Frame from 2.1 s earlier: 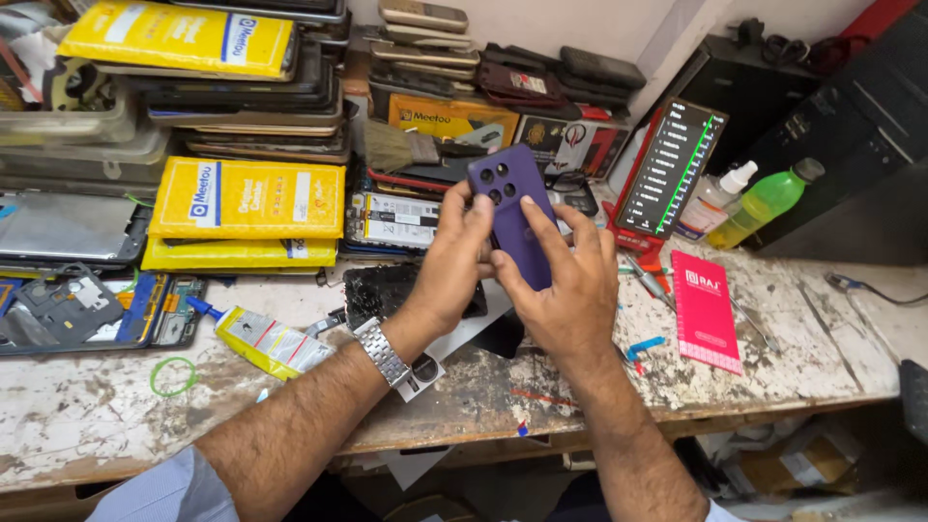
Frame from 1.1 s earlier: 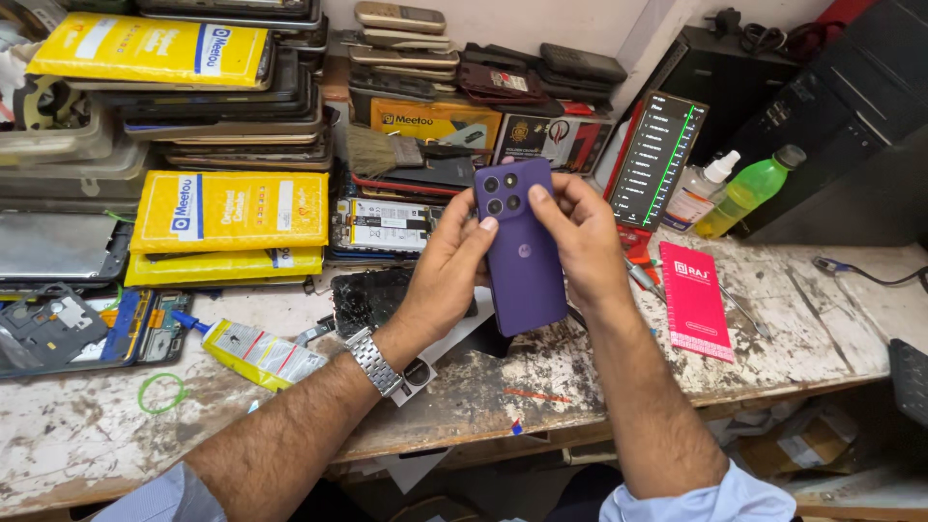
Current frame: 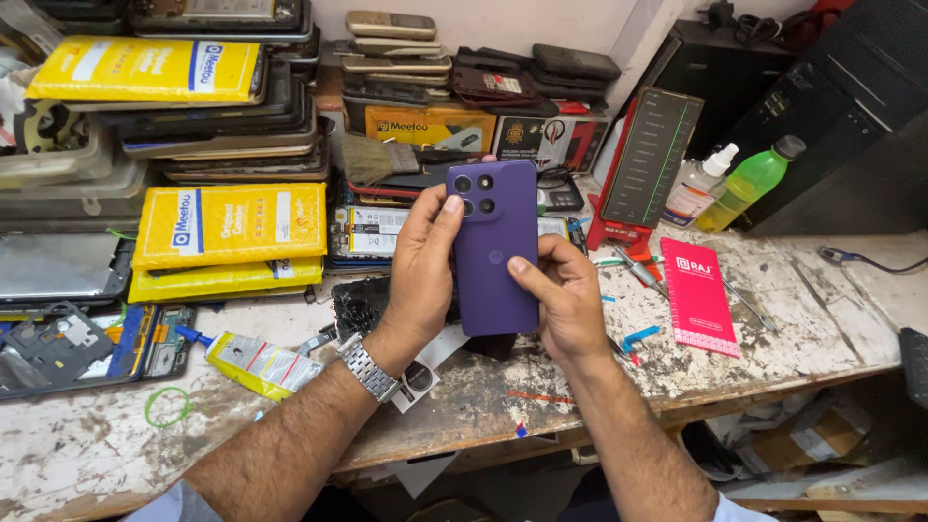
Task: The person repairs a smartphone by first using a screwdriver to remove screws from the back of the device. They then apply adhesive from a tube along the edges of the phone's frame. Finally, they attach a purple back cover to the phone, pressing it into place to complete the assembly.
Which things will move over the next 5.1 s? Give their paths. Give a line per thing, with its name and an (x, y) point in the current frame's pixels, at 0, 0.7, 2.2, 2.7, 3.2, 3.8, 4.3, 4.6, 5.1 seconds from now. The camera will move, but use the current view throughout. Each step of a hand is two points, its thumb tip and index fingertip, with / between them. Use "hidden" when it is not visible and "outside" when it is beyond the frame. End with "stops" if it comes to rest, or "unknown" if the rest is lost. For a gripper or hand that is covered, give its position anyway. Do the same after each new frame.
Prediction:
purple phone back cover: (494, 248) (484, 221) (469, 204) (444, 203) (457, 200) (467, 201) stops
black smartphone body: (494, 248) (482, 223) (446, 215) (443, 210) (456, 205) (461, 206) stops
left hand: (453, 200)/(477, 191) (455, 195)/(452, 160) (444, 198)/(416, 177) (432, 194)/(404, 171) (454, 182)/(428, 166) (463, 204)/(427, 173) (453, 200)/(426, 176) (462, 208)/(430, 171) (461, 211)/(430, 169)
right hand: (516, 261)/(522, 260) (487, 255)/(500, 256) (449, 280)/(479, 212) (444, 269)/(482, 197) (461, 255)/(502, 191) (461, 257)/(513, 184) (462, 262)/(488, 208) (466, 261)/(500, 210) (461, 262)/(495, 202)

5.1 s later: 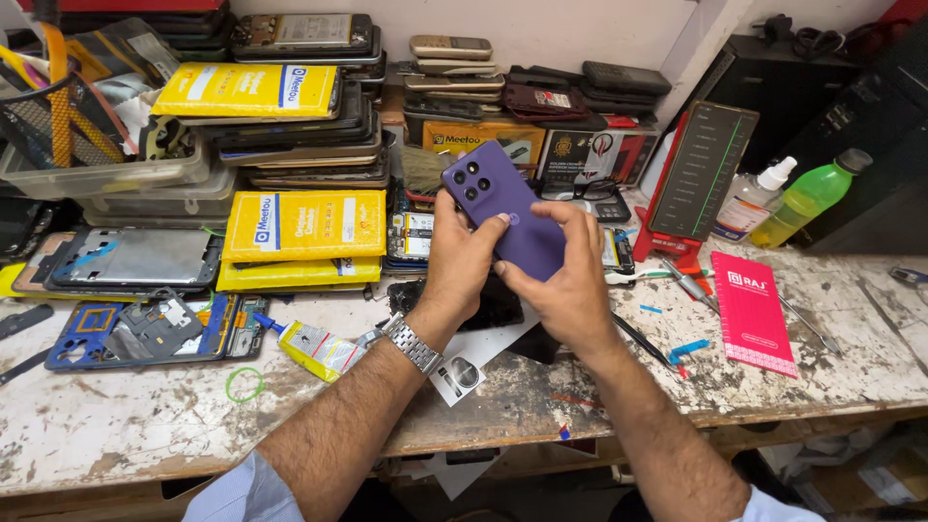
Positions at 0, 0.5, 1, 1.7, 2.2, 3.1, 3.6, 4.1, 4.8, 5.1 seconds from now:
purple phone back cover: (508, 212) (569, 198) (549, 309) (575, 318) stops
black smartphone body: (508, 212) (498, 212) (426, 165) (249, 139) (237, 135) (502, 237) (514, 239) (511, 236) (528, 248) (527, 250)
yellow and white adhesive tube: (320, 351) (320, 351) (320, 351) (368, 307) (407, 272) (579, 173) (582, 183) (592, 186) (625, 176) (616, 183)
small blue tube cap: (262, 320) (262, 320) (262, 320) hidden hidden (496, 199) (497, 218) (503, 216) (525, 235) (527, 236)
left hand: (504, 218)/(476, 179) (462, 179)/(477, 182) (396, 151)/(374, 136) (194, 133)/(151, 88) (184, 127)/(177, 88) (501, 196)/(504, 207) (523, 212)/(519, 214) (529, 214)/(520, 214) (553, 234)/(540, 229) (554, 238)/(542, 230)
right hand: (502, 266)/(537, 209) (535, 259)/(600, 186) (522, 337)/(547, 286) (325, 363)/(327, 337) (435, 282)/(432, 267) (624, 146)/(598, 143) (611, 153)/(586, 173) (584, 161)/(560, 198) (617, 149)/(591, 179) (605, 158)/(585, 182)

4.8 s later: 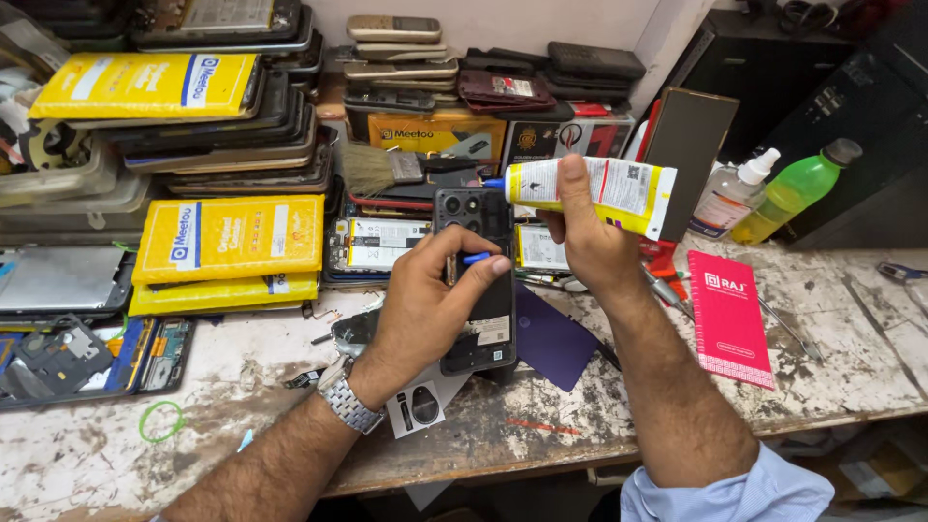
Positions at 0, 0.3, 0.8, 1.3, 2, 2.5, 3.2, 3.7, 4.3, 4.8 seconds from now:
black smartphone body: (476, 280) (476, 281) (473, 279) (470, 275) (462, 268) (455, 264) (437, 254) (429, 246) (419, 237) (407, 232)
yellow and white adhesive tube: (587, 191) (578, 198) (582, 200) (582, 196) (567, 192) (556, 197) (533, 210) (523, 216) (516, 223) (512, 226)
small blue tube cap: (477, 260) (480, 260) (477, 258) (471, 253) (458, 241) (453, 237) (430, 225) (422, 217) (407, 210) (392, 203)
left hand: (502, 265)/(490, 256) (504, 268)/(493, 257) (503, 264)/(494, 256) (498, 261)/(485, 253) (481, 245)/(473, 243) (473, 238)/(467, 238) (451, 222)/(446, 227) (441, 217)/(434, 219) (426, 206)/(423, 213) (413, 197)/(411, 205)
right hand: (574, 164)/(549, 195) (562, 173)/(543, 198) (568, 174)/(547, 194) (573, 169)/(552, 193) (558, 166)/(546, 190) (549, 169)/(548, 199) (522, 186)/(528, 205) (514, 192)/(524, 206) (504, 202)/(519, 213) (498, 207)/(511, 218)

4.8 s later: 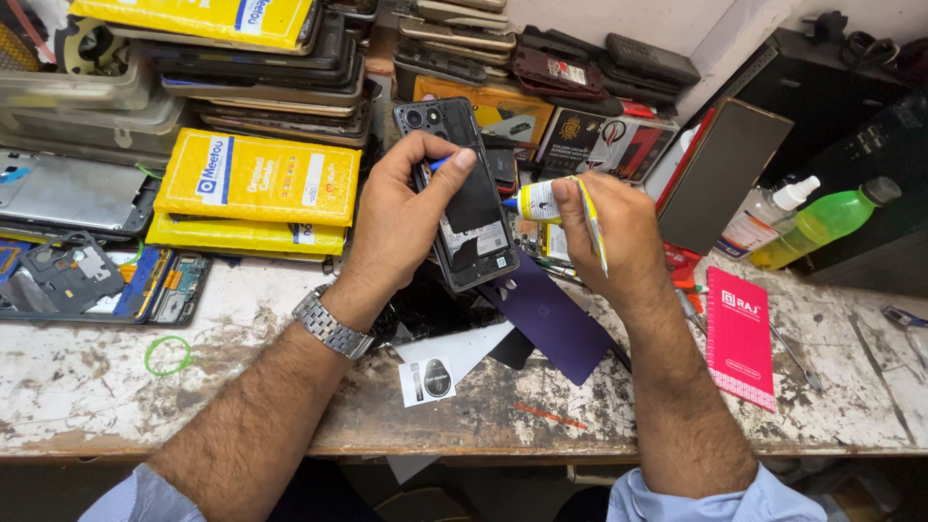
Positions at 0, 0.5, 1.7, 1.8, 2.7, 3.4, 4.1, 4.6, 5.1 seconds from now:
black smartphone body: (457, 194) (445, 179) (429, 168) (420, 162) (431, 165) (456, 182) (488, 208) (510, 226) (528, 242)
yellow and white adhesive tube: (563, 206) (558, 213) (554, 214) (552, 215) (527, 237) (532, 237) (543, 232) (556, 224) (571, 219)
small blue tube cap: (441, 162) (426, 153) (406, 141) (398, 139) hidden hidden hidden hidden hidden
left hand: (471, 158)/(463, 167) (453, 145)/(449, 156) (434, 130)/(432, 142) (426, 125)/(424, 136) (425, 123)/(432, 138) (453, 141)/(462, 163) (471, 156)/(491, 183) (484, 172)/(507, 201) (496, 188)/(512, 213)
right hand: (557, 183)/(562, 197) (550, 189)/(557, 201) (549, 191)/(557, 205) (545, 192)/(552, 203) (516, 218)/(527, 229) (522, 214)/(531, 226) (531, 209)/(537, 217) (546, 201)/(549, 210) (559, 194)/(557, 204)

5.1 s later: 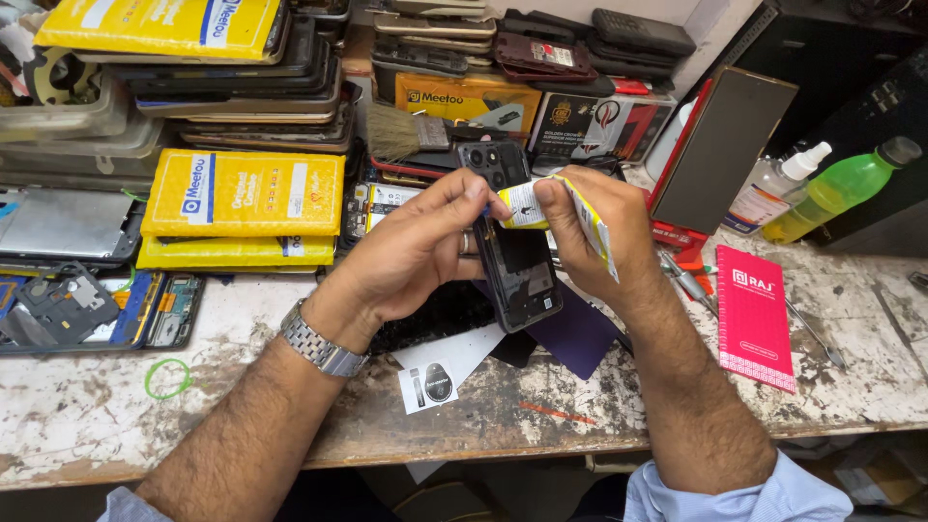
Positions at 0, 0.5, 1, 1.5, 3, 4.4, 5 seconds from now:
black smartphone body: (510, 236) (529, 259) (530, 264) (528, 258) (479, 212) (479, 215) (478, 220)
yellow and white adhesive tube: (554, 209) (582, 183) (594, 175) (610, 166) (616, 185) (608, 188) (608, 194)
left hand: (472, 183)/(492, 208) (503, 222)/(514, 239) (511, 229)/(521, 249) (506, 224)/(518, 244) (471, 183)/(484, 188) stops
right hand: (538, 184)/(540, 194) (561, 165)/(561, 185) (574, 153)/(579, 175) (589, 145)/(583, 159) (570, 162)/(549, 183) stops

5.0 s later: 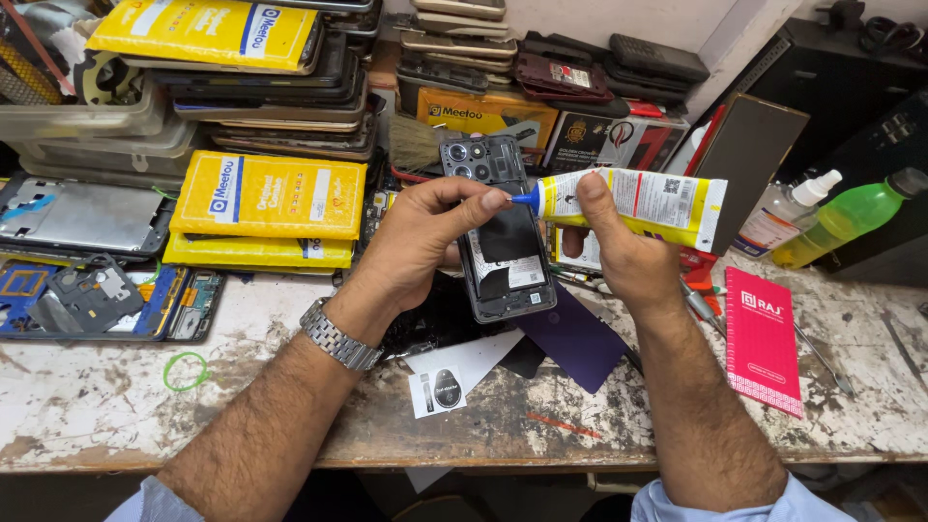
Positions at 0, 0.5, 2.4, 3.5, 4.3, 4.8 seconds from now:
purple phone back cover: (568, 334) (568, 334) (568, 334) (565, 355) (652, 326) (633, 335)
black smartphone body: (497, 228) (493, 209) (277, 157) (508, 254) (490, 238) (491, 242)
yellow and white adhesive tube: (631, 204) (602, 193) (327, 337) (238, 361) stops
small blue tube cap: (521, 199) hidden (331, 404) (321, 380) stops
left hand: (493, 198)/(503, 201) (491, 182)/(491, 189) (208, 134)/(137, 101) (512, 263)/(482, 153) (489, 238)/(447, 165) (484, 230)/(456, 171)
right hand: (590, 180)/(569, 198) (550, 180)/(541, 192) (320, 341)/(325, 299) (552, 389)/(571, 323) (617, 353)/(642, 302) (686, 332)/(626, 297)

